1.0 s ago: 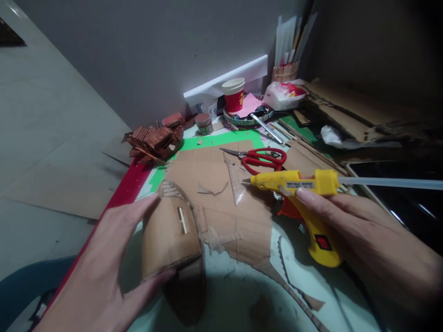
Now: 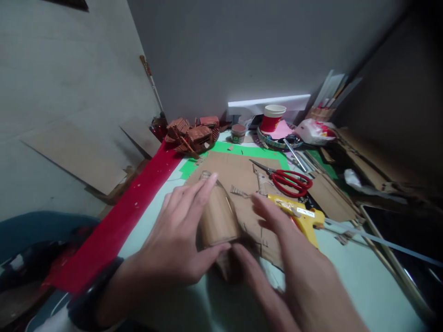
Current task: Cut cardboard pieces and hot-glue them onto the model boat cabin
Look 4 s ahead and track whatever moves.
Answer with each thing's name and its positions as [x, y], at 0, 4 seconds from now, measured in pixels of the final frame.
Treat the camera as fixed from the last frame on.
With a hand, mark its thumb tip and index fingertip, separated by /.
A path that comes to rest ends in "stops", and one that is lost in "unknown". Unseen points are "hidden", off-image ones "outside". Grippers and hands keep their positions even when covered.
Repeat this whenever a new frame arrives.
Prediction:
cardboard boat cabin with windows: [218, 219] [213, 265]
cardboard model boat hull: [223, 251] [245, 247]
left hand: [222, 237]/[215, 176] [224, 249]/[260, 272]

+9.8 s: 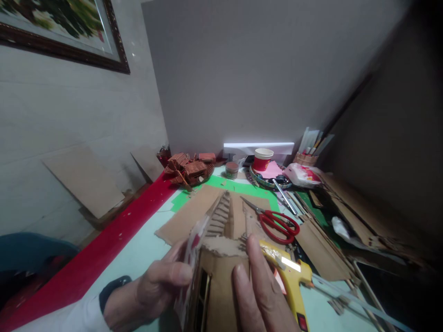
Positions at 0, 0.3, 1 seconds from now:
cardboard model boat hull: hidden [197, 262] [195, 272]

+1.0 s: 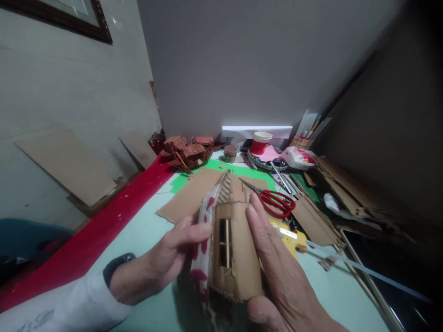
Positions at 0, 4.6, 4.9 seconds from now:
cardboard boat cabin with windows: [235, 249] [226, 246] [234, 240]
cardboard model boat hull: [206, 240] [207, 224] [211, 216]
left hand: [212, 227]/[223, 218] [215, 222]/[225, 206] [210, 224]/[223, 205]
right hand: [246, 318]/[254, 213] [222, 294]/[238, 230] unknown

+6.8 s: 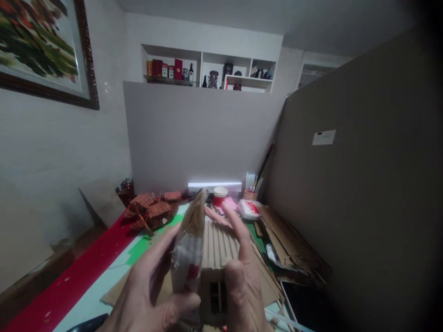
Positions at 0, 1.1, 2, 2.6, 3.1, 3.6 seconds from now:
cardboard boat cabin with windows: [219, 272] [219, 278] [220, 263] stops
cardboard model boat hull: [188, 260] [190, 267] [197, 260] [202, 253] stops
right hand: [236, 259]/[229, 206] [239, 262]/[226, 207] [231, 232]/[224, 211] [235, 230]/[223, 212] unknown

